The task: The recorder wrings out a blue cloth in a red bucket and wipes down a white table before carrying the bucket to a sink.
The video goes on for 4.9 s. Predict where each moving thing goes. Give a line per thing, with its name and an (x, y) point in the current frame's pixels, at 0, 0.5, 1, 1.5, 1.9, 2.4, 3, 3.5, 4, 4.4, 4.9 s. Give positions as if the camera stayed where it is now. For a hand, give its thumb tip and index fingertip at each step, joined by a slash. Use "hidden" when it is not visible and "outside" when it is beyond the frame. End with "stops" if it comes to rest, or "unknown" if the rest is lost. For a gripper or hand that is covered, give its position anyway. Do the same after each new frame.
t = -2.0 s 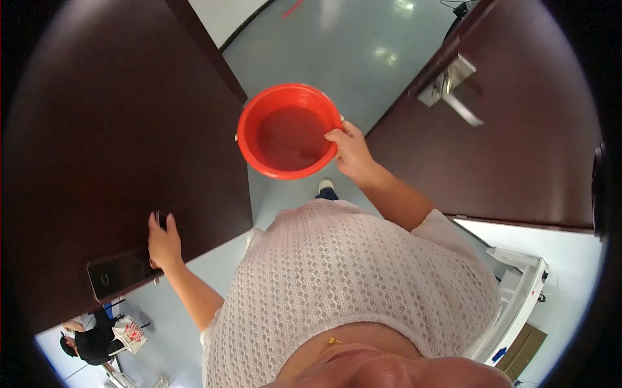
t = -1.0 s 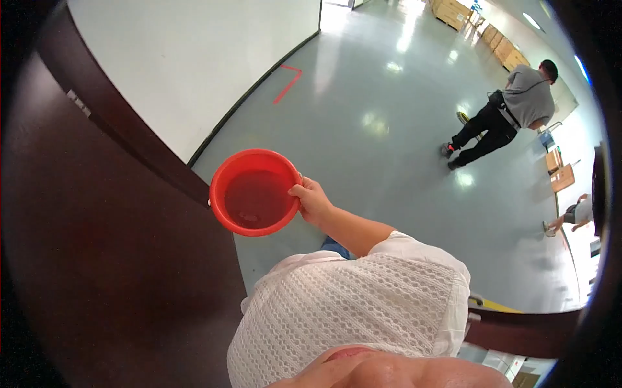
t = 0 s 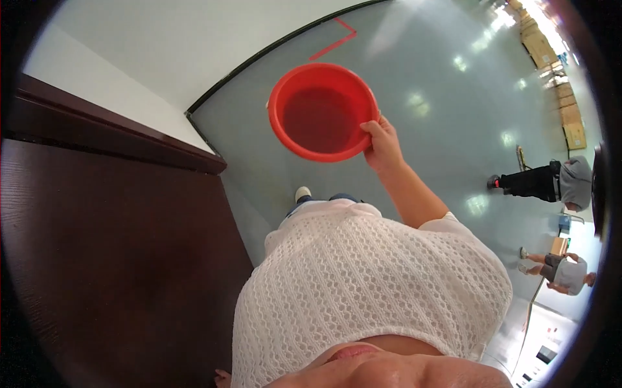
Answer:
red plastic bucket: (324, 112) (333, 105) (337, 109) (352, 113) (383, 125) (417, 119) (436, 86) (454, 63) (461, 41) (471, 32) (475, 25)
dark brown door with black lock: (117, 267) (126, 264) (119, 274) (107, 222) (107, 222) hidden hidden hidden hidden hidden hidden
left hand: (203, 378)/outside (219, 363)/(216, 372) (212, 364)/(207, 370) (176, 284)/(168, 282) (336, 119)/(337, 121) (391, 93)/(394, 95) (415, 66)/(418, 67) (438, 47)/(440, 49) (448, 30)/(448, 31) (461, 22)/(461, 24) (466, 17)/(466, 18)
right hand: (361, 124)/(360, 111) (371, 114)/(369, 103) (374, 119)/(373, 110) (384, 130)/(385, 117) (406, 150)/(410, 139) (431, 150)/(434, 145) (454, 110)/(453, 108) (468, 82)/(467, 81) (473, 53)/(472, 53) (480, 44)/(480, 44) (484, 34)/(482, 34)

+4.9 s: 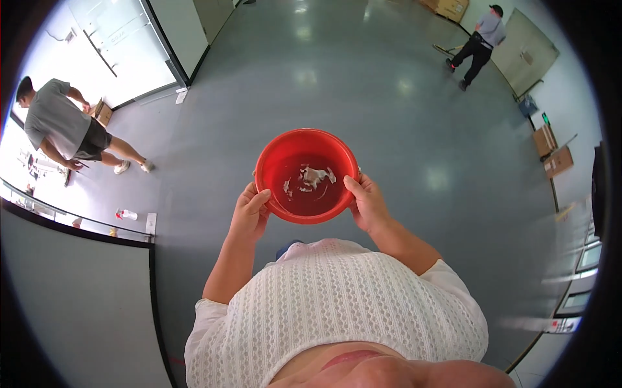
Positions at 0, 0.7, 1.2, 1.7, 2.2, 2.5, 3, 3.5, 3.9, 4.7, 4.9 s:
red plastic bucket: (307, 176) (309, 51) (311, 16) outside outside outside outside outside outside outside outside
left hand: (268, 188)/(271, 182) (285, 54)/(289, 52) (295, 18)/(297, 18) (298, 0)/(300, 0) outside outside outside outside outside outside outside
right hand: (348, 177)/(343, 173) (337, 52)/(333, 53) (330, 16)/(329, 18) outside/(326, 2) outside outside outside outside outside outside outside

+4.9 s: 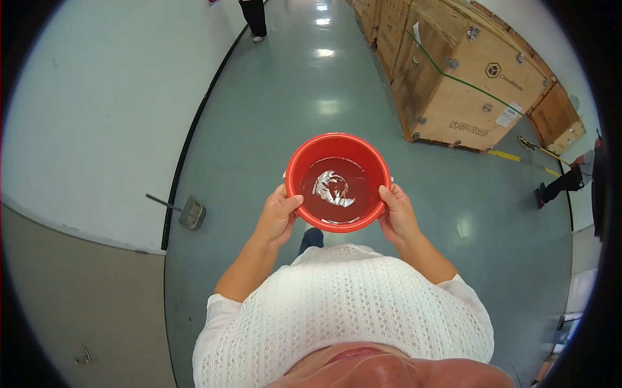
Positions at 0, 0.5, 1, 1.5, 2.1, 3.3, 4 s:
red plastic bucket: (338, 182) (333, 74) (324, 26) (327, 7) outside outside outside
left hand: (302, 198)/(302, 190) (308, 78)/(309, 76) (308, 27)/(308, 27) (313, 8)/(313, 9) outside outside outside
right hand: (383, 186)/(381, 188) (364, 79)/(362, 81) (347, 27)/(345, 28) (343, 8)/(343, 10) outside outside outside

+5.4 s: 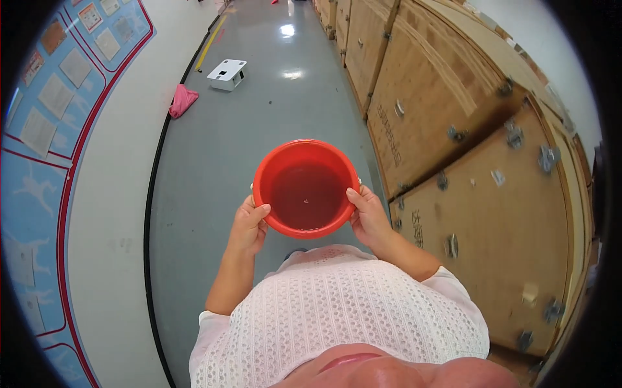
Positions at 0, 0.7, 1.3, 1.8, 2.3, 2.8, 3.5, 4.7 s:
red plastic bucket: (306, 188) (305, 51) (298, 14) outside outside outside outside outside
left hand: (268, 203)/(269, 194) (283, 54)/(285, 52) (284, 15)/(284, 15) (279, 1)/(279, 2) outside outside outside outside
right hand: (350, 189)/(347, 187) (330, 53)/(330, 55) (315, 14)/(315, 15) outside/(303, 0) outside outside outside outside

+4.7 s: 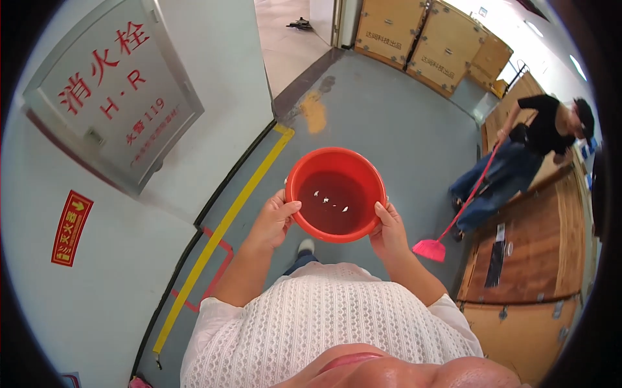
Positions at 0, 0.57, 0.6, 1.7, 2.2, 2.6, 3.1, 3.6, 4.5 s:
red plastic bucket: (336, 195) (363, 74) (364, 70) (332, 15) (302, 3) (280, 3) outside outside outside
left hand: (300, 201)/(301, 192) (341, 76)/(341, 72) (343, 72)/(342, 69) (322, 18)/(320, 17) (295, 5)/(295, 5) (266, 6)/(272, 6) (245, 2)/(249, 2) outside/(230, 1) (204, 2)/(204, 2)
right hand: (379, 203)/(376, 201) (391, 81)/(390, 82) (391, 77)/(390, 77) (345, 13)/(344, 14) (315, 2)/(314, 3) (290, 1)/(289, 2) outside outside outside

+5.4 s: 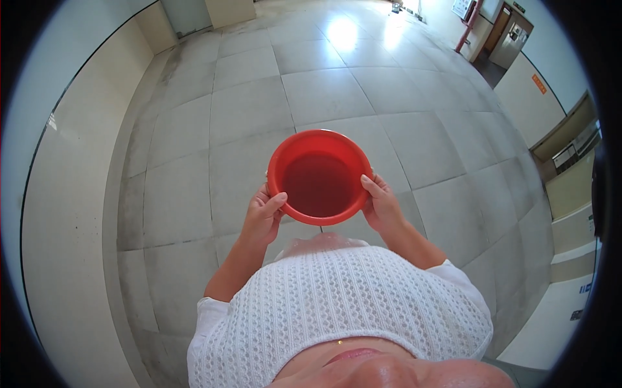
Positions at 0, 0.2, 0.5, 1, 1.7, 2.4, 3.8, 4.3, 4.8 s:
red plastic bucket: (320, 177) (316, 123) (308, 82) (299, 38) (295, 37) (293, 34) outside outside outside
left hand: (281, 191)/(282, 181) (283, 134)/(284, 128) (282, 90)/(282, 86) (279, 43)/(279, 42) (278, 43)/(277, 42) (277, 38)/(276, 37) outside outside outside
right hand: (364, 173)/(358, 170) (356, 126)/(352, 125) (341, 79)/(338, 81) (322, 39)/(320, 40) (315, 36)/(313, 38) (313, 33)/(311, 33) outside outside outside

